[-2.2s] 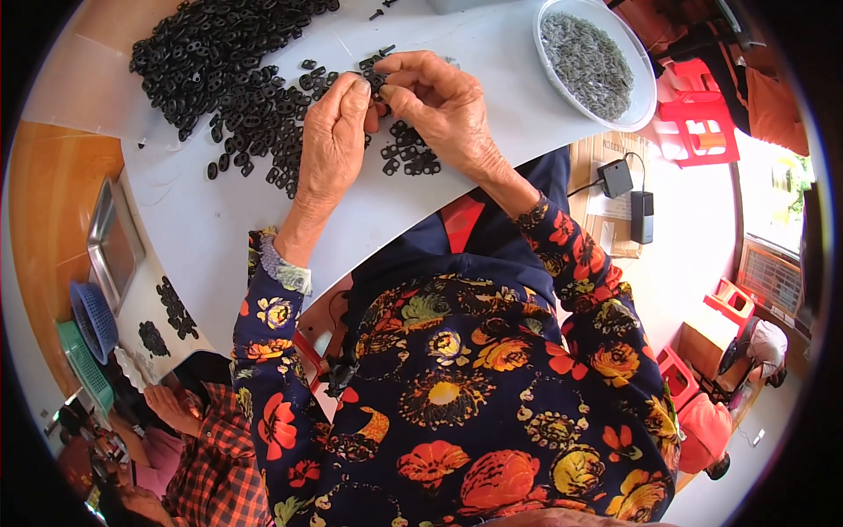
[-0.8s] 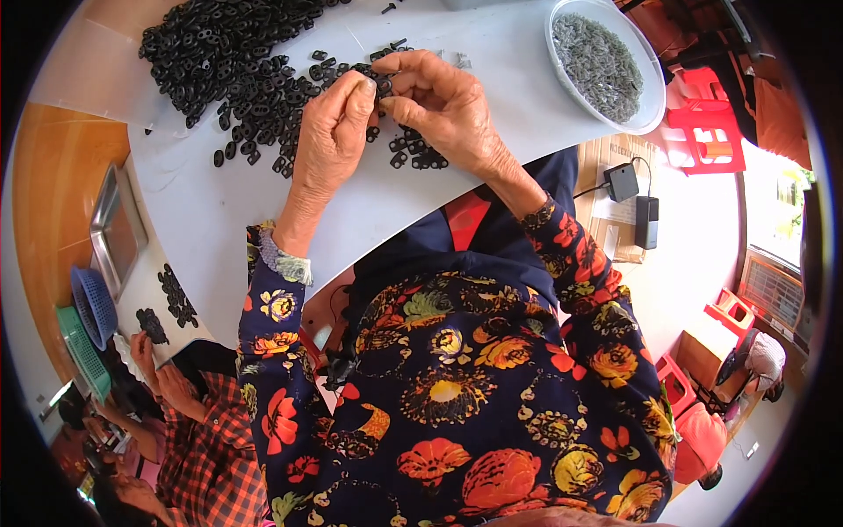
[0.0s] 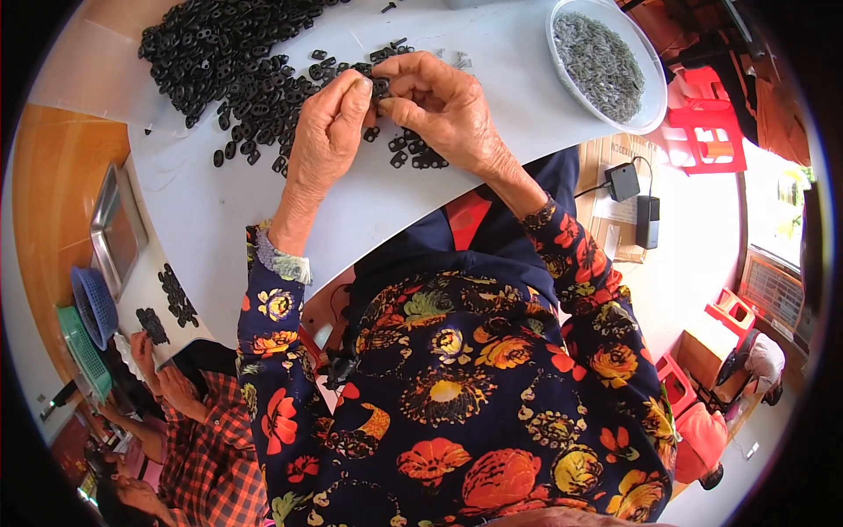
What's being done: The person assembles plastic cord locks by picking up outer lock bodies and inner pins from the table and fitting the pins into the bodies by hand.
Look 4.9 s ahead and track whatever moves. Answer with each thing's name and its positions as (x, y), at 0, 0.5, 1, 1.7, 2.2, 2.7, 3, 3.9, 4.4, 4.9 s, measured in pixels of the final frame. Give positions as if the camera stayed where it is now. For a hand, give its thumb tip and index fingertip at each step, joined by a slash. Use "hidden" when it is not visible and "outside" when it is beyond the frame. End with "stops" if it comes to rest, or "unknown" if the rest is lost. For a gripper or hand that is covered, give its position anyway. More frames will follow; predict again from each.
black plastic cord lock: (379, 88) (380, 86) (379, 85) (379, 87) (381, 94) (383, 98) (386, 96) (390, 103) (389, 93) (390, 93)
right hand: (391, 104)/(382, 75) (392, 101)/(380, 73) (396, 101)/(382, 72) (396, 102)/(380, 74) (378, 113)/(378, 78) (377, 118)/(380, 89) (380, 116)/(384, 89) (386, 116)/(391, 98) (381, 111)/(385, 86) (391, 103)/(395, 83)

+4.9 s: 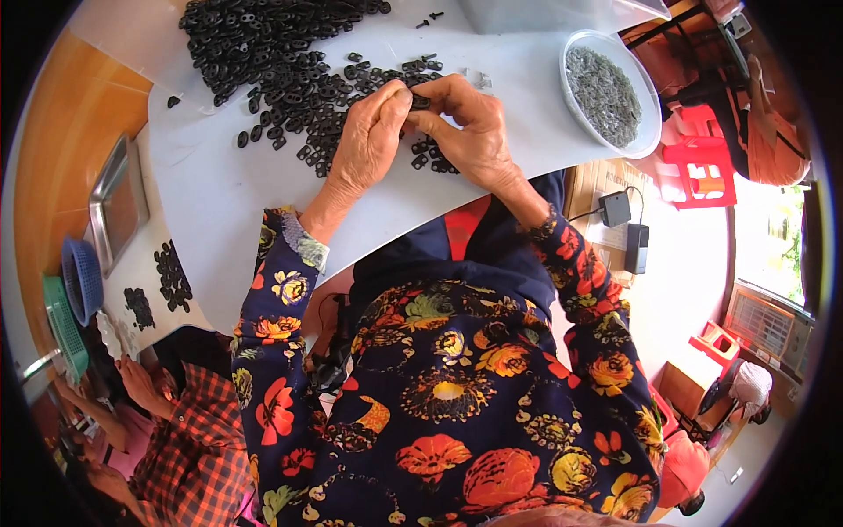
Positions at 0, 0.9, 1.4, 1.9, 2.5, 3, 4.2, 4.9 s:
black plastic cord lock inner pin: hidden (366, 64) (355, 64) (402, 94) (404, 104) (407, 96) (405, 110) (405, 110)
left hand: (407, 88)/(403, 113) (429, 116)/(423, 138) (423, 111)/(421, 131) (393, 93)/(398, 94) (391, 94)/(409, 91) (400, 100)/(407, 94) (398, 108)/(408, 108) (399, 111)/(408, 109)
right hand: (419, 110)/(425, 92) (373, 57)/(364, 53) (380, 63)/(368, 54) (414, 93)/(405, 85) (413, 95)/(405, 93) (420, 98)/(419, 91) (496, 75)/(493, 77) (496, 77)/(494, 76)

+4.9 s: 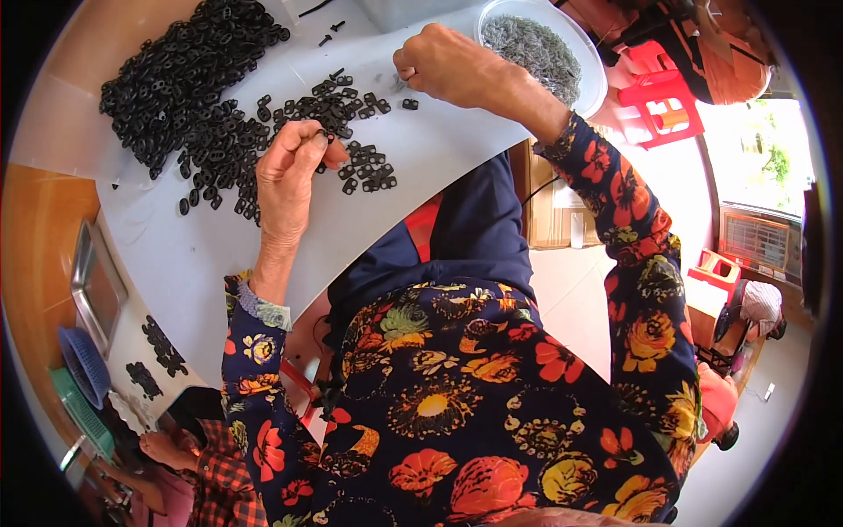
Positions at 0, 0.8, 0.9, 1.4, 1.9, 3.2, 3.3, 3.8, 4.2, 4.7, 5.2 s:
small metal spring: hidden hidden hidden (340, 116) (336, 122) (334, 128) (329, 130) (329, 130) (332, 119) (331, 124) (329, 125)
right hand: (415, 71)/(413, 71) (420, 67)/(420, 61) (408, 72)/(406, 63) (342, 117)/(336, 115) (343, 116)/(337, 105) (339, 118)/(337, 121) (336, 122)/(337, 124) (337, 123)/(335, 125) (338, 111)/(335, 115) (336, 119)/(338, 123) (334, 118)/(339, 125)

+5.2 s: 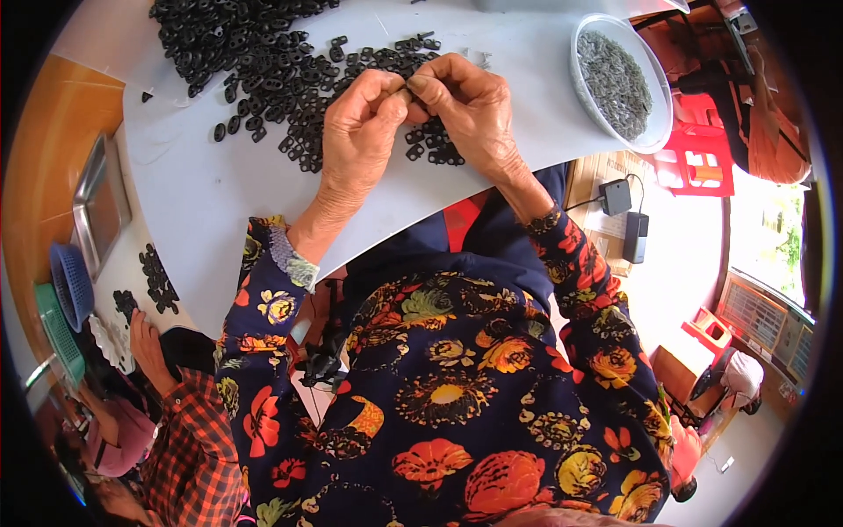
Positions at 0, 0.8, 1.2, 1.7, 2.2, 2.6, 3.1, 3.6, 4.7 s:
black plastic cord lock inner pin: (407, 90) (412, 83) (413, 75) (412, 64) (418, 63) (423, 62) (416, 65) (412, 71) hidden
black oval cord lock body: (336, 54) (337, 51) (351, 42) (405, 46) (412, 43) (411, 37) (407, 57) (405, 63) (407, 81)
left hand: (404, 93)/(413, 90) (336, 52)/(329, 50) (354, 43)/(351, 45) (400, 46)/(405, 49) (411, 46)/(418, 37) (413, 36)/(418, 36) (408, 59)/(416, 70) (401, 61)/(401, 80) (400, 64)/(389, 91)
right hand: (416, 78)/(418, 87) (413, 84)/(413, 82) (418, 82)/(412, 74) (423, 79)/(422, 60) (425, 78)/(427, 59) (437, 69)/(439, 52) (434, 73)/(431, 56) (425, 81)/(425, 59) (401, 102)/(408, 70)

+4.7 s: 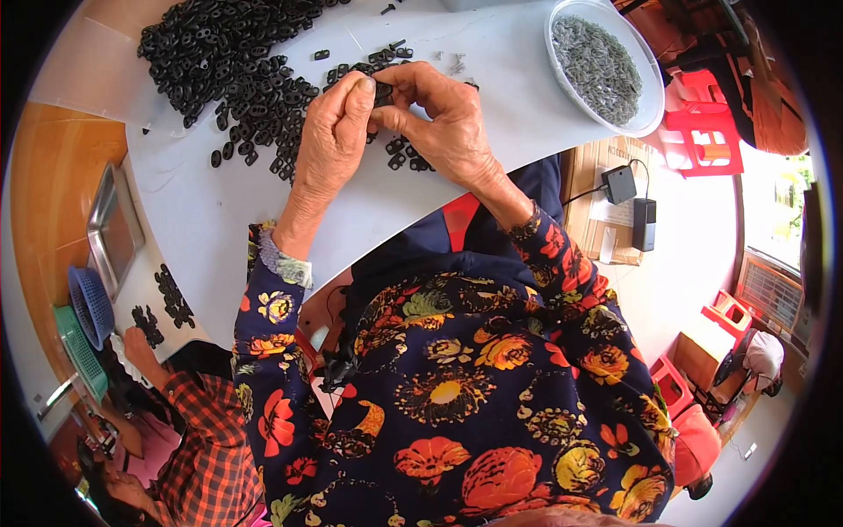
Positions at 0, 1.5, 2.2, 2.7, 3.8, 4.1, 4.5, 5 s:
black plastic cord lock inner pin: (321, 54) (321, 54) (321, 54) (321, 54) (323, 56) (320, 57) (382, 79) (394, 96)
left hand: (371, 78)/(367, 104) (378, 88)/(376, 108) (378, 83)/(372, 111) (379, 84)/(373, 110) (417, 117)/(418, 143) (409, 108)/(415, 131) (382, 91)/(394, 101) (386, 93)/(397, 98)
right hand: (378, 114)/(382, 82) (389, 113)/(392, 93) (385, 115)/(390, 93) (384, 113)/(386, 91) (331, 49)/(325, 41) (330, 52)/(325, 46) (390, 65)/(378, 62) (406, 77)/(400, 71)

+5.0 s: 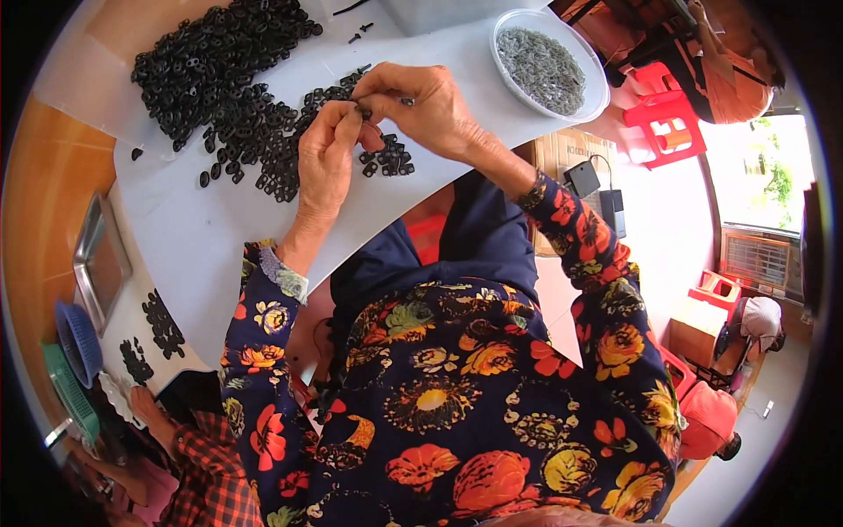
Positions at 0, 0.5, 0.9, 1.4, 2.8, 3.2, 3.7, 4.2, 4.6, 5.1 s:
black plastic cord lock inner pin: (364, 112) (362, 117) (361, 119) (363, 125) (371, 131) (371, 129) (370, 125) (374, 122) stops
left hand: (356, 112)/(365, 116) (354, 117)/(362, 121) (354, 119)/(360, 124) (356, 126)/(365, 127) (363, 131)/(372, 136) (363, 130)/(371, 134) (360, 127)/(369, 128) (366, 127)/(371, 129) (367, 127)/(374, 127) (371, 125)/(379, 122)
right hand: (373, 95)/(367, 91) (430, 74)/(420, 68) (428, 67)/(419, 64) (426, 74)/(426, 71) (422, 71)/(422, 67) (426, 68)/(425, 63) (396, 112)/(385, 106) (384, 109)/(377, 95) stops

